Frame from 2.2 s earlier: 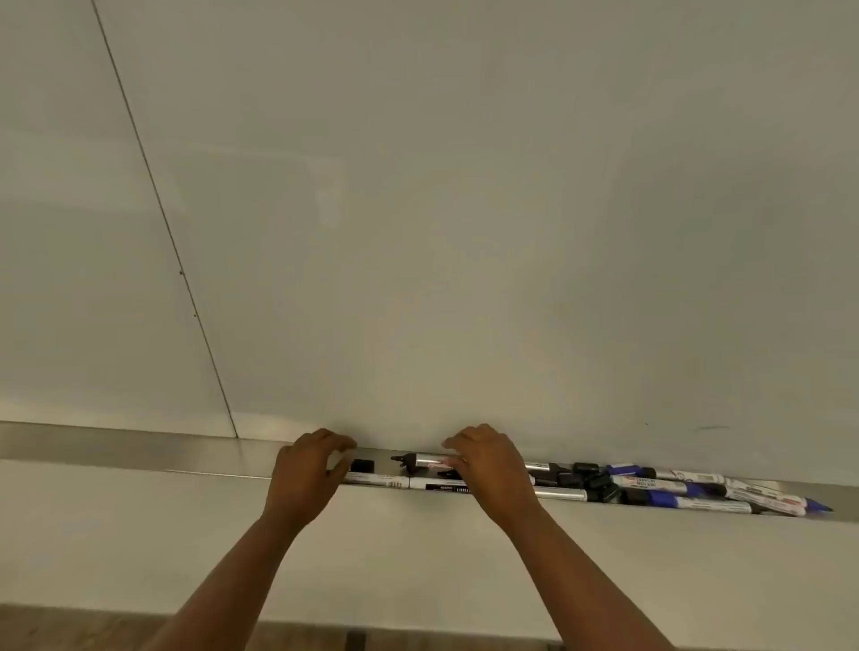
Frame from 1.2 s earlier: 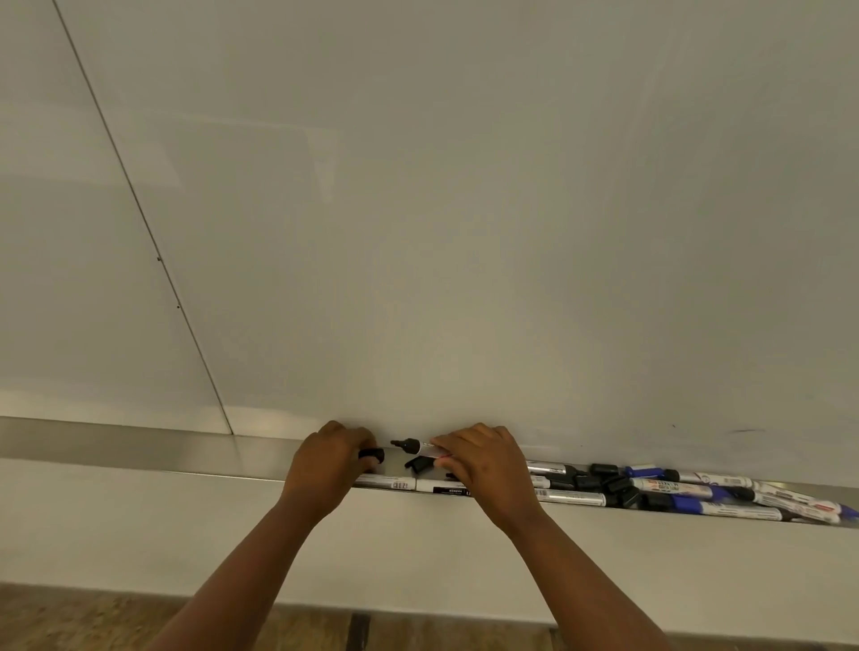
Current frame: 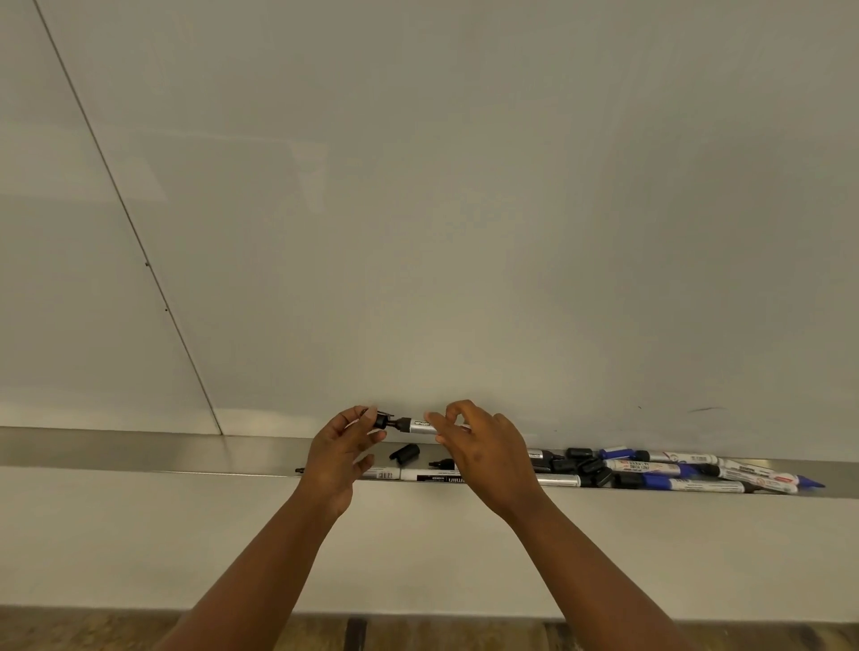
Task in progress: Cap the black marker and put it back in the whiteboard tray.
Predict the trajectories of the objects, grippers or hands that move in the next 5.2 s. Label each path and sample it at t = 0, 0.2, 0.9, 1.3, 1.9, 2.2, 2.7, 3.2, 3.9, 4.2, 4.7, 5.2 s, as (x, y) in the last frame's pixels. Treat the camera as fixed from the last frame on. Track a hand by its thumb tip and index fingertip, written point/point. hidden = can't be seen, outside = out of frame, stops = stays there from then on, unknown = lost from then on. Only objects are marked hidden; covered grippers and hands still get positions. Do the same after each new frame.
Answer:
black marker with white barrel: (429, 428) (427, 429) (414, 422) (363, 438) (348, 438) (343, 438) (354, 447) stops
black marker cap: (380, 420) (388, 422) (378, 415) (334, 446) hidden hidden hidden hidden hidden hidden (346, 445) (346, 445)
black marker with white barrel: (369, 472) (369, 472) (369, 472) (369, 472) (369, 472) (369, 472) (369, 472) (348, 472) (394, 413) (401, 412) (408, 432) (389, 436)
black marker cap: (405, 454) (405, 454) (405, 454) (404, 455) (401, 457) (395, 443) (349, 415) (318, 410) (332, 418) (352, 414) (383, 433) (367, 435)
left hand: (375, 411)/(375, 409) (383, 415)/(389, 407) (381, 419)/(385, 405) (343, 462)/(354, 440) (318, 462)/(327, 459) (334, 442)/(339, 434) (347, 405)/(359, 414) (314, 400)/(331, 407) (345, 415)/(352, 404) (363, 414)/(363, 416) (373, 433)/(376, 442) (354, 444)/(366, 430)
right hand: (442, 445)/(430, 418) (436, 445)/(426, 421) (424, 426)/(411, 415) (377, 440)/(372, 438) (407, 450)/(402, 450) (403, 441)/(389, 434) (367, 421)/(365, 406) (369, 467)/(366, 456) (413, 414)/(403, 401) (428, 417)/(416, 403) (428, 425)/(432, 446) (407, 446)/(407, 434)

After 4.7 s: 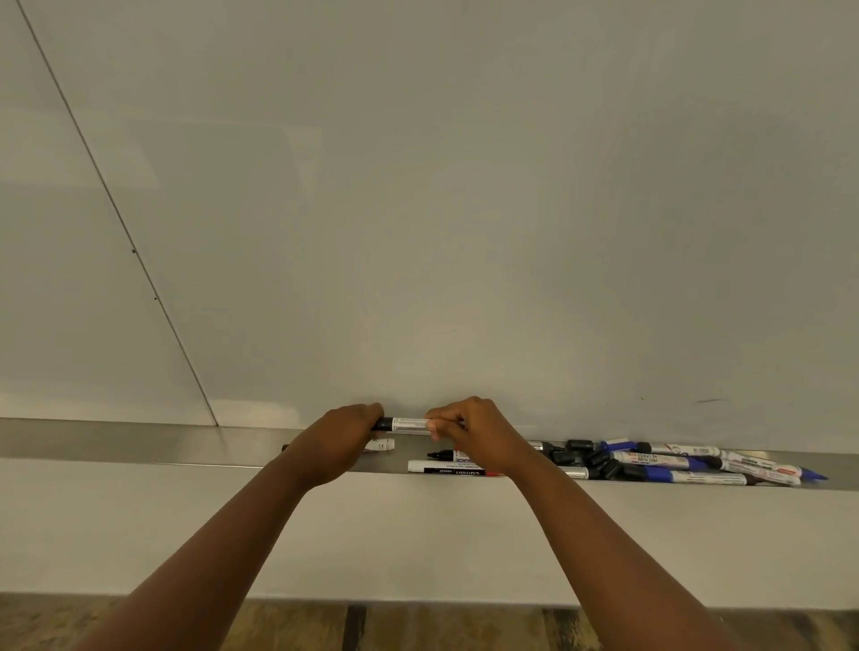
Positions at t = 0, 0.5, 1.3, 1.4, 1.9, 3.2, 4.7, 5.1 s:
black marker with white barrel: (405, 424) (386, 428) (329, 450) stops
black marker cap: (380, 424) (364, 426) (299, 448) stops
black marker cap: hidden hidden hidden hidden (566, 453) (562, 443) (445, 429) (436, 425)
left hand: (370, 425)/(373, 434) (351, 436)/(363, 422) (387, 451)/(409, 437) (396, 461)/(419, 444) (410, 460)/(431, 449) (415, 480)/(446, 442) (443, 430)/(452, 431) (436, 425)/(441, 423)
right hand: (426, 417)/(430, 438) (405, 438)/(405, 426) (550, 431)/(549, 436) (550, 443)/(562, 450) (570, 452)/(568, 447) (561, 443)/(554, 435) (540, 448)/(541, 441) (548, 444)/(548, 440)

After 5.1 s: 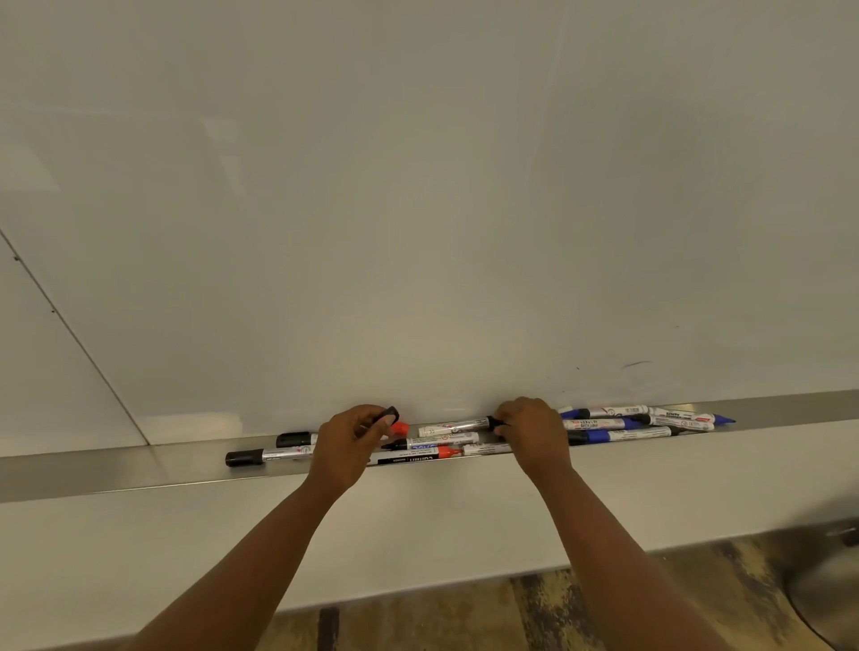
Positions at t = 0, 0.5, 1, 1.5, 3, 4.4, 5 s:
black marker with blue lettering: (431, 442) (430, 442) (435, 430) (439, 411) (394, 419) (310, 461) (309, 466)
black marker cap: (387, 416) (378, 414) (378, 418) (374, 416) (343, 404) (275, 465) hidden
left hand: (387, 415)/(392, 413) (382, 413)/(385, 412) (381, 416)/(386, 416) (377, 417)/(382, 400) (336, 393)/(346, 398) (274, 457)/(283, 432) (311, 456)/(320, 442)
right hand: (497, 421)/(497, 417) (458, 433)/(452, 421) (464, 430)/(457, 413) (465, 420)/(462, 406) (444, 431)/(416, 407) (337, 456)/(333, 438) (433, 440)/(425, 438)

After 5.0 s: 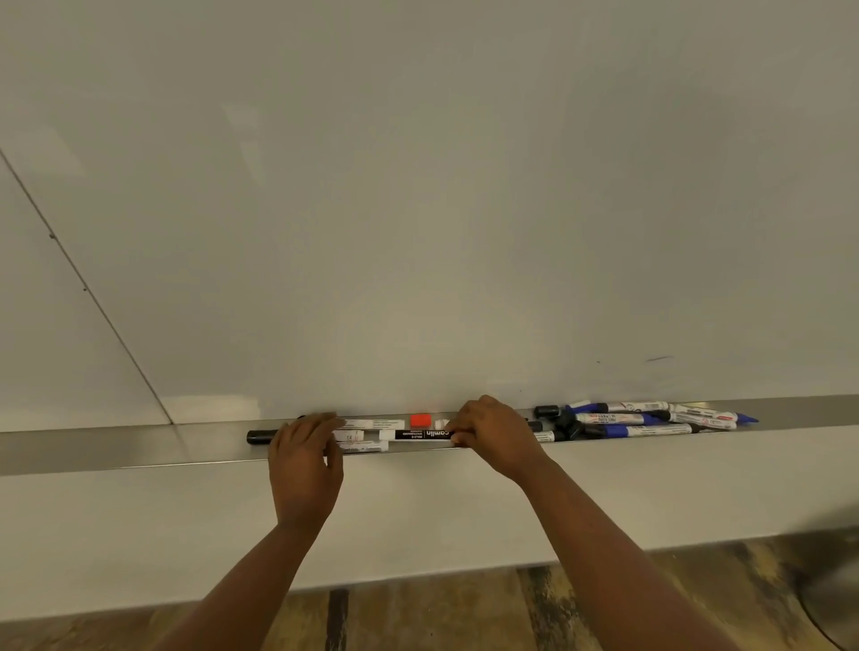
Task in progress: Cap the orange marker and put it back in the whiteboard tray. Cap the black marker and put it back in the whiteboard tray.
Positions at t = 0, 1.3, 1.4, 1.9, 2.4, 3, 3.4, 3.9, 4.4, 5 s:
orange marker with black label: (429, 435) (383, 402) (380, 402) (406, 406) (427, 411) (425, 435) (427, 436) (392, 434) stops
orange marker cap: (420, 420) (421, 436) (436, 413) (452, 393) (463, 411) (463, 441) (464, 439) stops
black marker with red lettering: (444, 424) (444, 424) (444, 424) (444, 424) (444, 424) (444, 424) (444, 424) (519, 421) (527, 414) (514, 400)
black marker cap: hidden hidden hidden hidden hidden hidden (533, 414) (564, 410) (581, 423) (559, 406)
left hand: (330, 440)/(338, 427) (377, 411)/(377, 404) (378, 407)/(375, 402) (404, 412)/(405, 403) (426, 404)/(432, 399) (428, 430)/(434, 410) (428, 436)/(424, 423) (472, 415)/(477, 405) (455, 448)/(470, 435) (477, 415)/(488, 391)
right hand: (450, 429)/(442, 427) (425, 429)/(410, 423) (438, 409)/(427, 404) (457, 392)/(451, 380) (471, 408)/(463, 405) (527, 418)/(522, 413) (532, 411)/(524, 395) (557, 410)/(554, 394) (572, 424)/(572, 407) (553, 410)/(547, 395)

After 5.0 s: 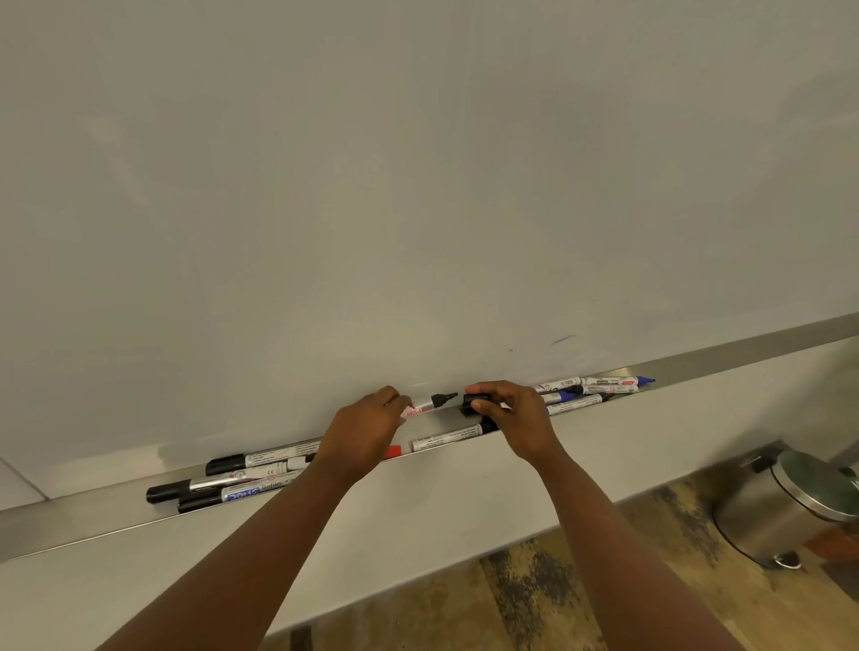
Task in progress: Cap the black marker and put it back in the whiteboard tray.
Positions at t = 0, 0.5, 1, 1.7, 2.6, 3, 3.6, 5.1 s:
black marker with red lettering: (415, 408) (398, 416) (417, 415) (462, 392) (456, 393) (441, 397) stops
black marker cap: (479, 399) (452, 403) (451, 411) (444, 412) (437, 416) hidden hidden hidden
black marker with white barrel: (455, 435) (455, 435) (455, 435) (455, 435) (455, 435) (463, 430) (455, 424) (467, 395)
black marker cap: hidden hidden hidden hidden hidden (492, 415) (500, 397) (497, 381)
left hand: (402, 422)/(410, 397) (405, 423)/(414, 399) (406, 426)/(415, 409) (403, 425)/(413, 409) (408, 450)/(406, 436) (466, 431)/(454, 422) (458, 420)/(453, 413) (464, 393)/(466, 384)
right hand: (475, 404)/(468, 390) (457, 407)/(449, 390) (455, 406)/(451, 404) (447, 405)/(441, 408) (510, 411)/(502, 404) (499, 419)/(479, 403) (500, 402)/(499, 390) (500, 385)/(493, 371)

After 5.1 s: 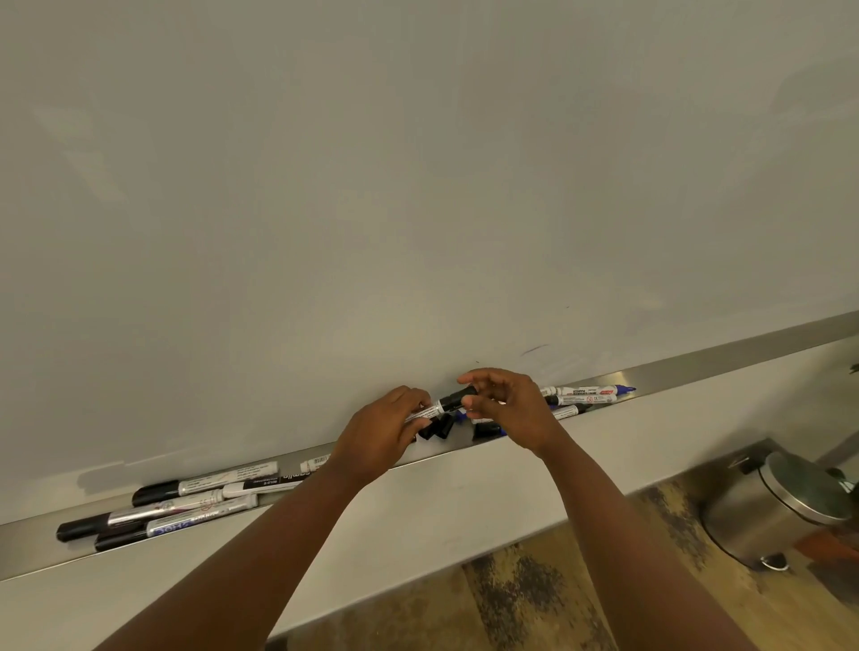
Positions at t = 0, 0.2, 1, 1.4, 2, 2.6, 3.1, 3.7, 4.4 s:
black marker with white barrel: (424, 413) (418, 407) (359, 428) (346, 440) (323, 453) stops
black marker cap: (460, 396) (451, 399) (390, 417) (378, 431) hidden hidden hidden hidden hidden
black marker cap: (444, 425) (444, 425) (444, 425) (443, 428) (407, 421) (385, 416) (396, 420) (411, 416) (414, 417)
left hand: (424, 410)/(427, 399) (414, 407)/(415, 401) (341, 480)/(350, 443) (328, 496)/(334, 455) (411, 398)/(417, 423) (401, 411)/(409, 419) (410, 415)/(417, 423) (424, 410)/(432, 418) (425, 412)/(434, 420)
right hand: (464, 401)/(456, 385) (457, 405)/(453, 391) (458, 404)/(454, 397) (435, 436)/(446, 413) (396, 426)/(403, 402) (495, 426)/(492, 414) (534, 401)/(526, 396) (519, 392)/(557, 402) (509, 397)/(556, 393)

